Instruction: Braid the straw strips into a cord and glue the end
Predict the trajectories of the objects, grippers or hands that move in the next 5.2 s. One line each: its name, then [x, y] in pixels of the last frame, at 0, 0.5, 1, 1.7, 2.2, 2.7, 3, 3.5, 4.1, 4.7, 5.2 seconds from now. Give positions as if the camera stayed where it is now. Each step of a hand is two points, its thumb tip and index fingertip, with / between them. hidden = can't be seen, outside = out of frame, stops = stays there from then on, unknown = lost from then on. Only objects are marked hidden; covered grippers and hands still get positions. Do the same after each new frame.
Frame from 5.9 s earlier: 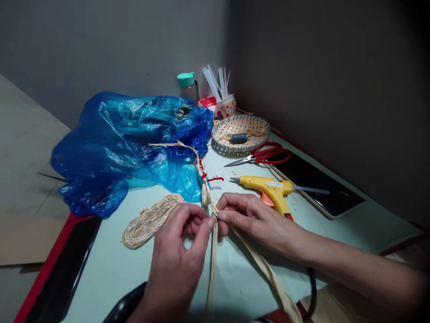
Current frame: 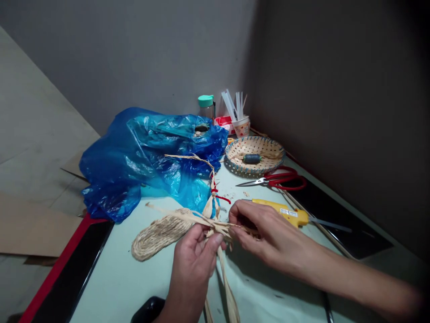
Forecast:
braided straw cord: [215, 228] [215, 224] [214, 227] [214, 233] [206, 234] [213, 232] [214, 230] [213, 228] [214, 225] [214, 230] [213, 237]
pale straw strip: [214, 224] [215, 216] [222, 201] [224, 231] [221, 243] [228, 247] [221, 242] [234, 224] [238, 231] [234, 248] [232, 235]
left hand: [226, 230]/[222, 230] [222, 228]/[220, 232] [230, 234]/[224, 239] [224, 230]/[221, 234] [216, 226]/[208, 229] [224, 229]/[217, 230] [227, 230]/[220, 228] [222, 230]/[219, 233] [222, 230]/[212, 215] [228, 235]/[225, 235] [226, 235]/[223, 241]
right hand: [232, 228]/[238, 233] [229, 229]/[235, 237] [218, 237]/[227, 229] [249, 254]/[250, 258] [301, 268]/[315, 283] unknown

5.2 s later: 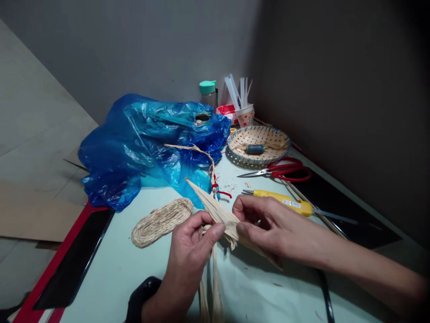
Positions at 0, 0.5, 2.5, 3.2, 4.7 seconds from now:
braided straw cord: [212, 226] [215, 226] [214, 225] [219, 221] [222, 222]
pale straw strip: [232, 224] [239, 236] [235, 247] [268, 244] [233, 234]
split straw strip with curled end: hidden hidden [306, 118] [305, 162] [305, 162]
left hand: [226, 224]/[222, 230] [229, 225]/[228, 230] [232, 230]/[228, 237] [224, 222]/[216, 206] [230, 226]/[224, 225]
right hand: [238, 226]/[244, 229] [236, 228]/[239, 230] [315, 144]/[296, 135] [249, 208]/[256, 224] [251, 244]/[253, 252]

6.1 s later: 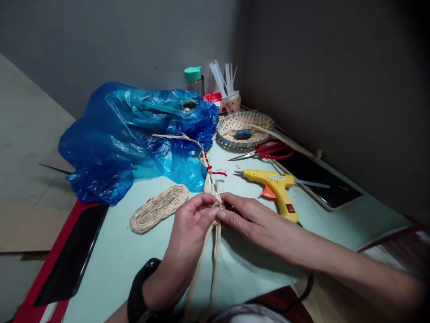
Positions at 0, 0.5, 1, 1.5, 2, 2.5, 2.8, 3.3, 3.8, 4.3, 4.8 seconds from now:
left hand: [224, 207]/[221, 203] [225, 210]/[222, 206] [220, 210]/[219, 208] [221, 214]/[226, 224] [220, 220]/[227, 213] [221, 212]/[225, 219] [217, 202]/[213, 199] [221, 201]/[223, 220] [222, 205]/[217, 212] [231, 209]/[223, 217] [230, 214]/[227, 222]
right hand: [218, 211]/[220, 219] [223, 208]/[227, 227] [225, 211]/[240, 228] [224, 210]/[229, 230] [227, 205]/[232, 227] [226, 213]/[224, 229] [226, 209]/[222, 230] [226, 211]/[228, 233] [228, 210]/[232, 227] [240, 222]/[231, 215] [239, 258]/[227, 249]

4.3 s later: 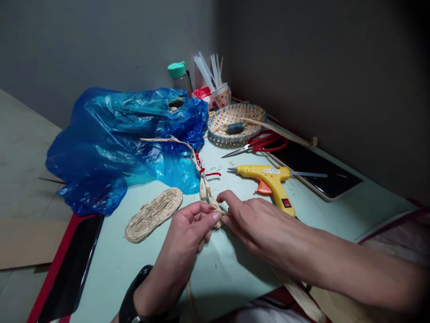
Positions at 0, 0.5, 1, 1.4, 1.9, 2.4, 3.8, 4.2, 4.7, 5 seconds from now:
braided straw cord: [214, 206] [214, 206] [208, 206] [201, 212] [201, 212] [201, 214] [208, 212] [209, 210] stops
left hand: [224, 211]/[217, 218] [224, 216]/[221, 224] [217, 216]/[214, 221] [206, 221]/[206, 221] [206, 220]/[200, 208] [207, 226]/[199, 215] [218, 223]/[226, 221] [215, 219]/[228, 233] [220, 219]/[220, 223] [218, 218]/[221, 218]
right hand: [235, 222]/[226, 215] [236, 260]/[224, 251] [227, 245]/[218, 236] [203, 227]/[200, 233] [207, 221]/[212, 243] [206, 223]/[213, 236] [215, 221]/[216, 229] [218, 219]/[219, 232] [222, 225]/[233, 236] [225, 240]/[224, 245]

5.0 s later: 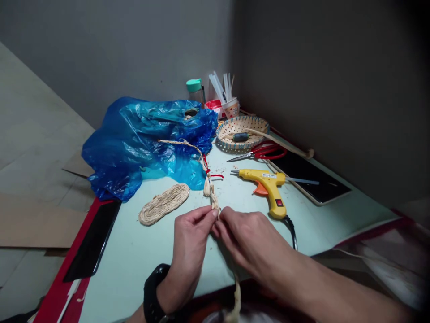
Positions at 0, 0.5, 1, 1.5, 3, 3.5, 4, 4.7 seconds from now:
left hand: [219, 209]/[221, 210] [214, 211]/[217, 207] [211, 213]/[201, 206] [214, 242]/[221, 232] [217, 213]/[213, 207] [220, 216]/[215, 217] [223, 216]/[217, 222] [216, 218]/[210, 215]
right hand: [223, 227]/[222, 232] [217, 214]/[214, 212] [210, 213]/[220, 232] [216, 215]/[223, 237] [225, 222]/[217, 232] [224, 227]/[225, 233] [252, 231]/[239, 233] [216, 221]/[213, 221]

